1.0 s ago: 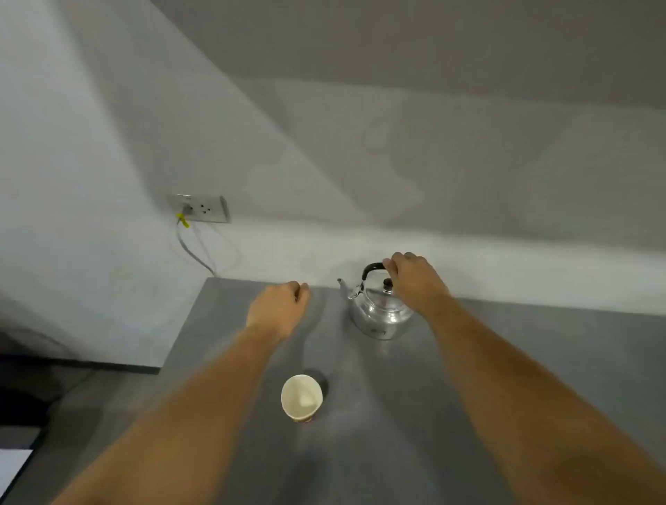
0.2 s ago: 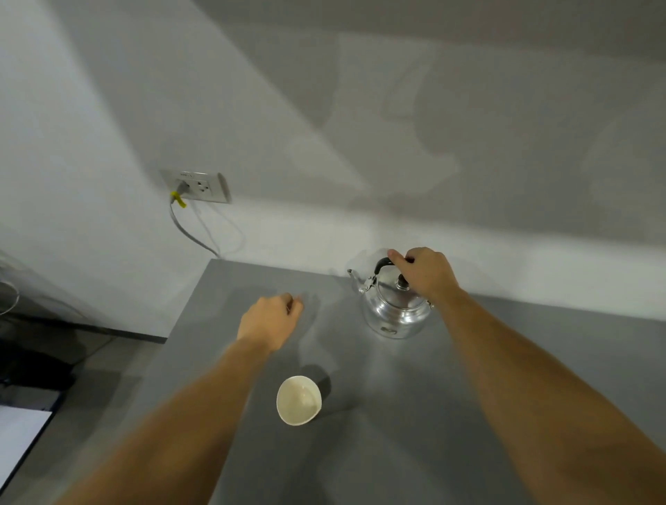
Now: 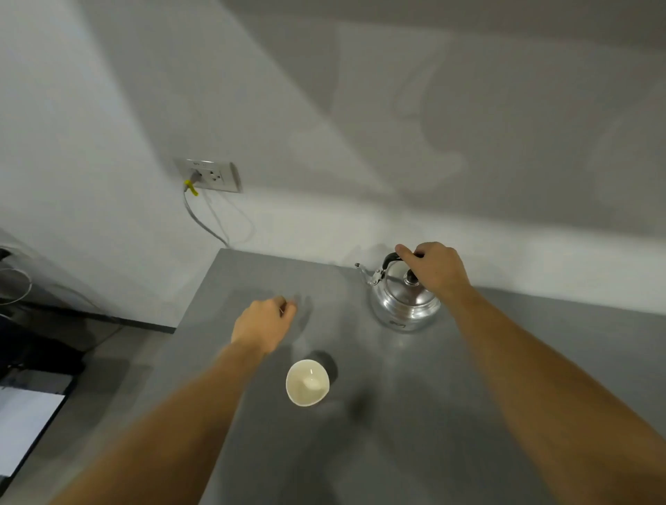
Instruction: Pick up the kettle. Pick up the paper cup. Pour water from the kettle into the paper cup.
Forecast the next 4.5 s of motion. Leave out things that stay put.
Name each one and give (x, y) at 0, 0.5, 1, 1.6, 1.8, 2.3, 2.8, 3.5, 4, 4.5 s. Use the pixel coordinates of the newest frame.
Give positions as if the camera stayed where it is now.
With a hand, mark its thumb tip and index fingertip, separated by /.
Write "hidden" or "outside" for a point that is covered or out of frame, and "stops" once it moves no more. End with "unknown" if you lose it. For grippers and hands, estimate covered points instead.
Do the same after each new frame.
silver metal kettle with black handle: (405, 298) (401, 341) (382, 387) (382, 386) (385, 379) (386, 369) (389, 368) (389, 365) stops
left hand: (291, 300)/(279, 324) (272, 389)/(282, 367) (319, 418)/(306, 369) (325, 405)/(315, 367) stops
right hand: (399, 245)/(419, 272) (388, 276)/(413, 304) (347, 331)/(381, 348) (322, 346)/(354, 354) (320, 347)/(354, 363) (316, 348)/(347, 363) (312, 349)/(346, 359) (312, 349)/(343, 363) stops

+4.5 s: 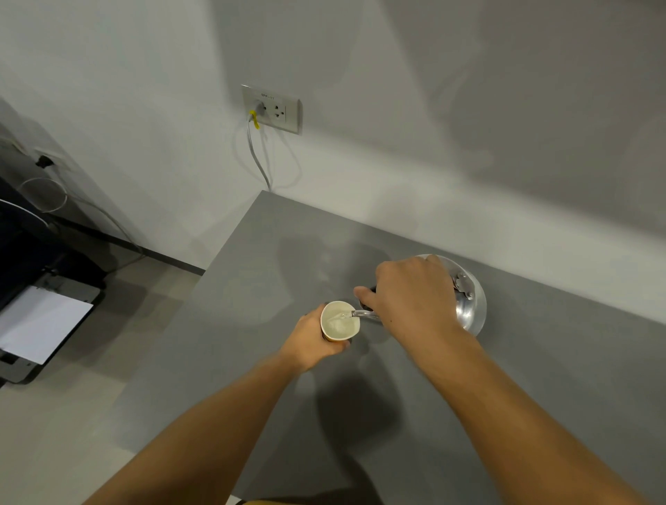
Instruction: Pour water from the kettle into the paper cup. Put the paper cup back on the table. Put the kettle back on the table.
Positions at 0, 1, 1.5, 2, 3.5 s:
silver metal kettle with black handle: (437, 303) (436, 315) (426, 352) (426, 368) (454, 261)
left hand: (349, 344)/(344, 310) (350, 344)/(344, 310) (349, 348)/(343, 313) (353, 351)/(340, 310) (385, 237)/(377, 243)
right hand: (360, 284)/(392, 297) (374, 280)/(400, 294) (403, 292)/(431, 320) (435, 303)/(454, 344) (463, 212)/(481, 239)

